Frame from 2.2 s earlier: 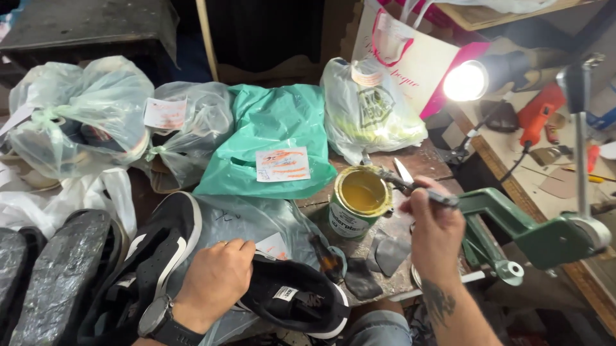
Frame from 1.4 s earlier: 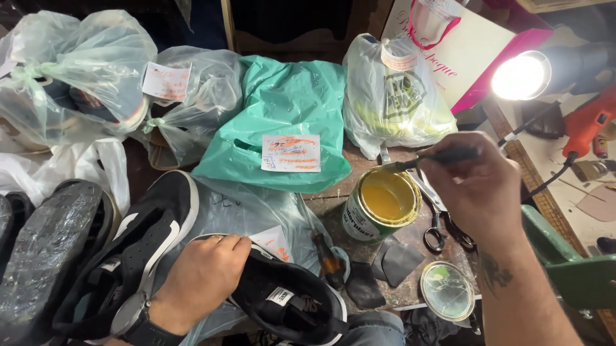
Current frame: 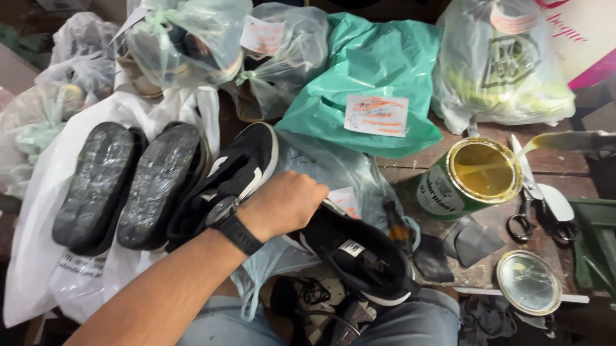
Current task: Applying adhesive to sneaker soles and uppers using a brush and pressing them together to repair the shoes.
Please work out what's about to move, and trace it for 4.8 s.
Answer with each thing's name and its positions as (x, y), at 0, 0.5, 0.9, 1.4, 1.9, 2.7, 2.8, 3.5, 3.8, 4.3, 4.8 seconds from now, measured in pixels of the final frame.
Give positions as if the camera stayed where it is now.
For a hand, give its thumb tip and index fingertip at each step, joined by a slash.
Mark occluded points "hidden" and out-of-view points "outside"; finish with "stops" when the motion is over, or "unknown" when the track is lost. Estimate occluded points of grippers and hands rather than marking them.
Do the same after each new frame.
black sneaker with white stripe: (348, 248) (350, 247) (349, 244) (347, 242) (349, 236) (316, 222) (315, 222) (313, 217) (317, 218) (323, 223) (324, 228)
black-handled glue brush: hidden hidden hidden (363, 285) (466, 263) (412, 260) (391, 254) (335, 224) (382, 218) (406, 234) (391, 252)
left hand: (316, 191)/(313, 201) (321, 194)/(321, 202) (313, 191)/(314, 197) (305, 186)/(310, 197) (294, 202)/(291, 213) (271, 225)/(263, 236) (270, 225)/(262, 237) (268, 229)/(270, 216) (264, 229)/(276, 221) (273, 232)/(274, 245) (267, 230)/(281, 233)

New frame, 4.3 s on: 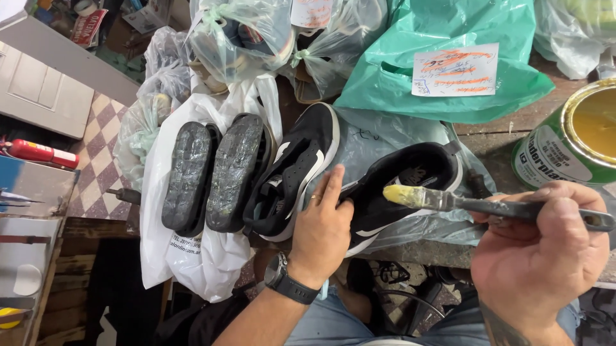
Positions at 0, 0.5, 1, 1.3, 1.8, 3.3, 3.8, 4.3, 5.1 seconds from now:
black-handled glue brush: (491, 206) (469, 228) (392, 203) (384, 200) (377, 195) (376, 201) (377, 201) (384, 203) (385, 205)
left hand: (337, 208)/(339, 221) (329, 206)/(344, 209) (331, 205)/(334, 188) (331, 203)/(334, 186) (333, 203)/(335, 190) (332, 226)/(324, 186) (334, 222)/(324, 186) (331, 208)/(331, 199) (322, 216)/(322, 182)
right hand: (555, 203)/(547, 197) (496, 218)/(502, 218) (395, 198)/(408, 197) (385, 193)/(398, 194) (382, 188)/(385, 190) (382, 200)/(377, 197) (381, 201)/(384, 194) (388, 211)/(392, 199) (390, 211)/(388, 202)

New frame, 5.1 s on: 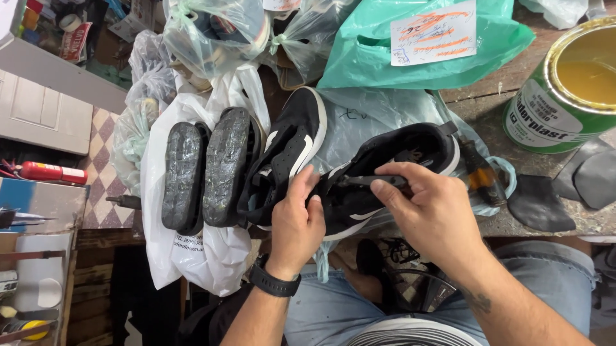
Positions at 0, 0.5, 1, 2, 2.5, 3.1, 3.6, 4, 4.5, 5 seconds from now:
black sneaker with white stripe: (380, 178) (380, 180) (379, 179) (372, 184) (347, 186) (347, 186) (347, 186) (347, 186) (369, 182) (377, 179)
black-handled glue brush: (371, 181) (368, 180) (374, 178) (522, 176) (558, 157) outside outside stops
black leather patch: (595, 179) (595, 179) (595, 179) (595, 179) (595, 179) (398, 173) (387, 191) (405, 220) (381, 157) (384, 158)
left hand: (314, 200)/(310, 166) (312, 203)/(307, 164) (326, 199)/(312, 166) (326, 208)/(306, 178) (377, 208)/(399, 185) (364, 184)/(370, 183) (356, 197)/(369, 196) (358, 241)/(374, 237) (340, 182)/(325, 190) (329, 173)/(325, 185)
right hand: (377, 186)/(376, 178) (376, 182)/(371, 175) (383, 181)/(382, 175) (549, 197)/(546, 169) outside/(604, 150) outside (474, 193)/(484, 180) (392, 211)/(386, 207) (368, 166)/(362, 160) (375, 152)/(370, 149)

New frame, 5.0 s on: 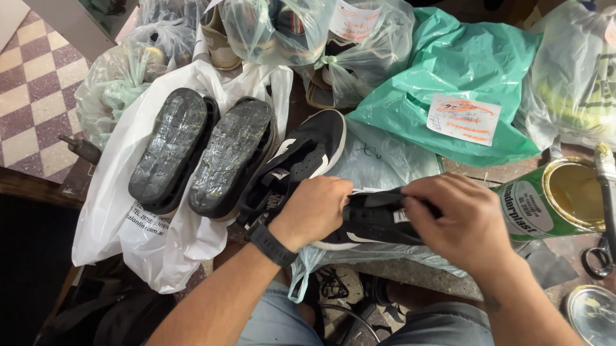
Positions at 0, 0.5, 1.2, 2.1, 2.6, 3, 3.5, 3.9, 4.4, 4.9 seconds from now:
black sneaker with white stripe: (377, 219) (380, 252) (388, 237) (388, 237) (384, 235) (386, 226) (383, 232) (370, 228) stops
black leather patch: (383, 202) (453, 213) (407, 227) (366, 245) (379, 205) (393, 212) (400, 217) (424, 270) (437, 302) (443, 303)
left hand: (335, 199)/(332, 209) (386, 194)/(381, 196) (395, 236)/(398, 220) (362, 245)/(365, 241) (371, 206)/(376, 201) (384, 208)/(383, 214) (393, 204)/(388, 200) (425, 285)/(424, 279) (435, 302)/(440, 296) (434, 299)/(439, 291)
right hand: (410, 198)/(407, 194) (473, 208)/(472, 194) (424, 228)/(422, 228) (420, 257)/(421, 235) (404, 236)/(402, 218) (389, 255)/(398, 235) (390, 263)/(396, 244) (467, 294)/(446, 255) (455, 292)/(455, 251) (454, 290)/(458, 244)

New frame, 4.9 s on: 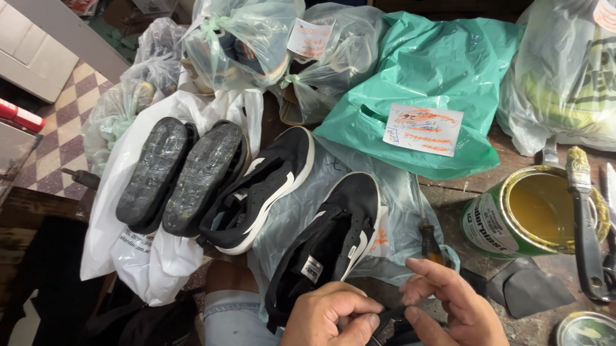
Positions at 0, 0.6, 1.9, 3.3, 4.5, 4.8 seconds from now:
black sneaker with white stripe: (327, 245) (337, 231) (334, 259) (333, 254) (337, 254) (338, 260)
black leather patch: (393, 325) (419, 269) (425, 230) stops
left hand: (377, 321)/(384, 312) (350, 256)/(341, 225) (342, 295)/(347, 250) (341, 275)/(340, 225) (346, 264)/(343, 221) (346, 271)/(347, 226)
right hand: (408, 311)/(413, 262) (434, 259)/(424, 218) (374, 215)/(360, 203) (358, 258)/(370, 246) (373, 256)/(374, 252) (396, 245)/(394, 222)

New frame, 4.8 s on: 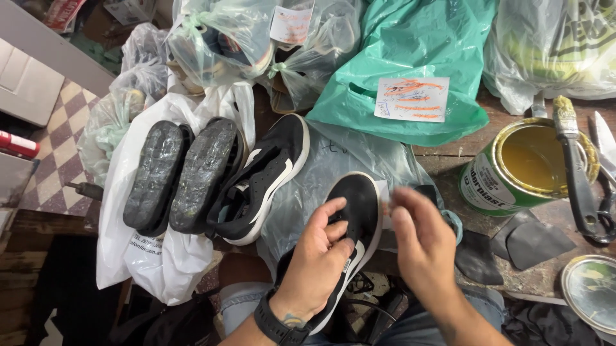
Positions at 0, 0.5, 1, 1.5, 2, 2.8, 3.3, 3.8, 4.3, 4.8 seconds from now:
black sneaker with white stripe: (342, 235) (328, 243) (328, 232) (337, 237) (311, 263) (313, 263) (312, 253) (313, 248) (322, 238) (320, 227)
left hand: (350, 242)/(347, 200) (291, 307)/(292, 273) (305, 259)/(306, 258) (306, 228)/(354, 248) (308, 256)/(353, 242) (311, 258)/(333, 246) (309, 247)/(353, 254) (310, 240)/(357, 250) (314, 244)/(333, 253) (213, 211)/(220, 193)
right hand: (395, 210)/(391, 190) (391, 180)/(377, 170) (414, 197)/(397, 178) (423, 202)/(409, 180) (408, 229)/(390, 202) (397, 211)/(383, 195) (391, 198)/(376, 182) (395, 196)/(381, 182) (370, 161)/(360, 158) (305, 255)/(336, 201)

